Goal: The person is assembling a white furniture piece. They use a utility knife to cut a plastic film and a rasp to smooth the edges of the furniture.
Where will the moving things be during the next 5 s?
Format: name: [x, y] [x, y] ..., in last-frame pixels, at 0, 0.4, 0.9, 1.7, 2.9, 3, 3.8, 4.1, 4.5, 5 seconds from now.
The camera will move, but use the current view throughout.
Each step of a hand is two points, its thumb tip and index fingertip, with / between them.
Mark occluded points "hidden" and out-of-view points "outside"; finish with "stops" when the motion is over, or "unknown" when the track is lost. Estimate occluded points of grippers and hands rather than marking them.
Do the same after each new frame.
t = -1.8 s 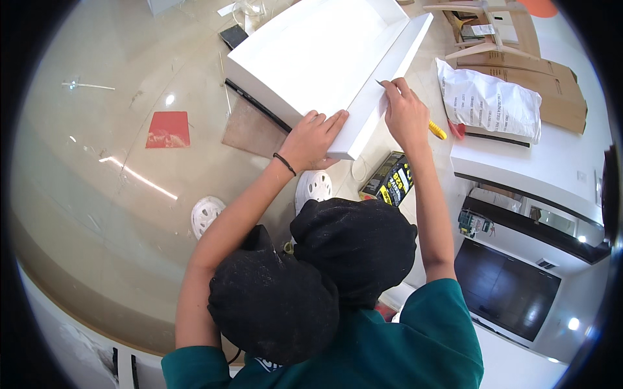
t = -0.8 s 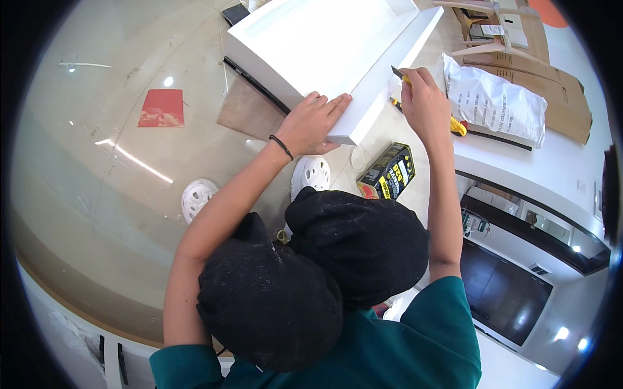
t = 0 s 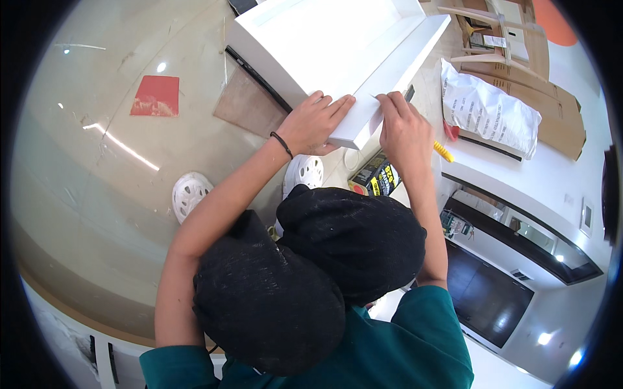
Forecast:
yellow utility knife: [417, 133] [385, 165] [419, 120] [379, 178] [410, 147] [406, 150] [409, 147] [421, 142] [435, 131] [409, 147]
left hand: [329, 140]/[352, 96] [332, 142]/[353, 98] [334, 142]/[355, 97] [334, 141]/[353, 97] [331, 144]/[353, 99] [331, 144]/[353, 99] [341, 144]/[341, 136] [345, 134]/[335, 136] [334, 151]/[329, 120] [335, 147]/[357, 105]
right hand: [390, 117]/[384, 101] [367, 155]/[357, 137] [401, 107]/[394, 91] [371, 166]/[358, 145] [384, 129]/[377, 111] [380, 136]/[372, 117] [384, 141]/[385, 132] [382, 133]/[385, 122] [388, 120]/[386, 102] [371, 144]/[365, 124]

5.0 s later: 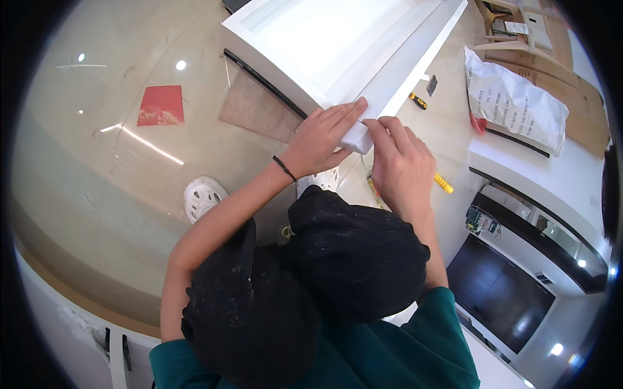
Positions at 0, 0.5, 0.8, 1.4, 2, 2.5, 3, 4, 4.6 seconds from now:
yellow utility knife: [409, 159] [401, 175] [404, 161] [389, 169] [392, 165] [392, 119] hidden hidden hidden
rasp with black and yellow handle: [416, 99] [416, 99] [416, 99] [416, 99] [416, 99] [416, 99] [420, 102] [462, 112] [420, 189]
right hand: [381, 146]/[372, 124] [390, 153]/[386, 130] [386, 139]/[379, 121] [383, 151]/[375, 129] [389, 143]/[389, 139] [391, 91]/[412, 82] [387, 92]/[391, 84] [452, 115]/[446, 112] [393, 172]/[400, 163]

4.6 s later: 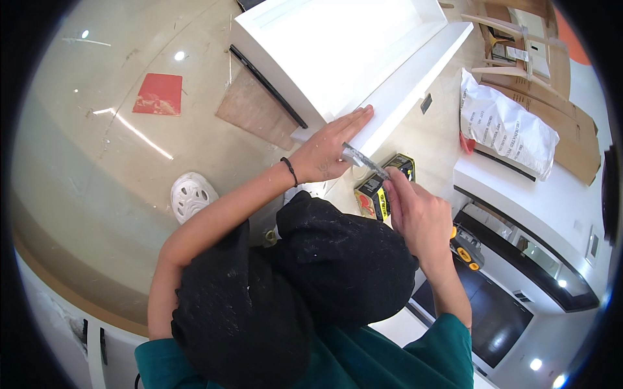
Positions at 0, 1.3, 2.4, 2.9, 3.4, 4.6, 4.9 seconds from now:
rasp with black and yellow handle: [414, 204] [417, 198] [491, 217] [476, 215] [474, 216] [390, 171] [393, 169]
left hand: [352, 157]/[373, 109] [357, 159]/[375, 112] [361, 169]/[374, 120] [355, 163]/[371, 117] [357, 163]/[373, 118] [349, 160]/[372, 146] [350, 162]/[371, 147]
right hand: [386, 186]/[393, 178] [387, 178]/[396, 169] [559, 284]/[532, 253] [543, 302]/[515, 261] [540, 292]/[506, 253] [386, 153]/[387, 146] [365, 160]/[379, 147]

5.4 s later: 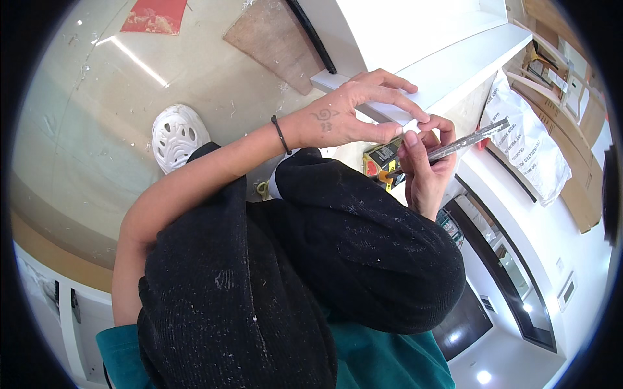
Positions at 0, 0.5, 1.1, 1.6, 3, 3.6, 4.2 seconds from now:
rasp with black and yellow handle: [440, 153] [438, 159] [452, 180] [443, 161] [347, 116] [339, 116] [339, 117]
left hand: [388, 132]/[414, 122] [396, 133]/[418, 76] [379, 120]/[423, 76] [372, 134]/[411, 81] [365, 119]/[375, 77] [354, 67]/[351, 62] [350, 123]/[345, 120]
right hand: [406, 132]/[422, 123] [429, 149]/[429, 156] [416, 142]/[426, 150] [421, 122]/[422, 128] [343, 111]/[348, 112] [335, 108]/[341, 109] [336, 108]/[342, 109]

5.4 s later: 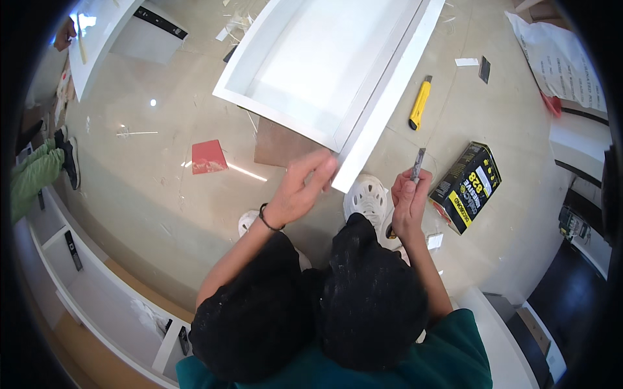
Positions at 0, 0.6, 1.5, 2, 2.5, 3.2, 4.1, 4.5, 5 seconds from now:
rasp with black and yellow handle: [407, 193] [397, 158] [457, 204] [446, 199] [448, 197] [446, 196] [440, 192] [437, 185] [431, 202]
left hand: [340, 178]/[323, 179] [339, 178]/[328, 180] [363, 187]/[384, 140] [376, 192]/[388, 147] [375, 191]/[387, 145] [374, 184]/[387, 145] [372, 184]/[387, 144] [373, 179]/[387, 142] [372, 173]/[379, 133]
right hand: [406, 176]/[403, 174] [390, 148]/[396, 153] [392, 208]/[387, 187] [386, 209]/[379, 186] [391, 205]/[383, 181] [391, 203]/[382, 181] [390, 200]/[379, 179] [389, 196]/[378, 176] [387, 216]/[375, 196]

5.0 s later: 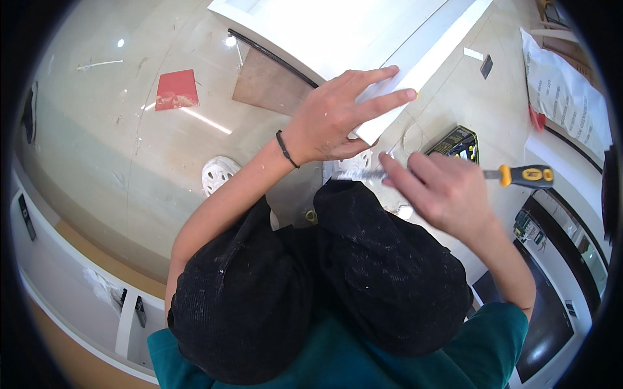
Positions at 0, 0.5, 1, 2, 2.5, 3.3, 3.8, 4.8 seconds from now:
rasp with black and yellow handle: [448, 175] [455, 177] [462, 202] [473, 208] [482, 205] [492, 175] [482, 184] [487, 185]
left hand: [379, 131]/[408, 91] [376, 162]/[340, 157] [370, 132]/[397, 149] [369, 124]/[397, 154] [378, 159]/[353, 168] [371, 130]/[366, 109] stops
right hand: [395, 180]/[389, 157] [410, 155]/[420, 147] [406, 170]/[413, 154] [416, 166]/[433, 166] [416, 157]/[436, 160] [425, 120]/[440, 122] [415, 139]/[434, 141] [419, 133]/[437, 138]

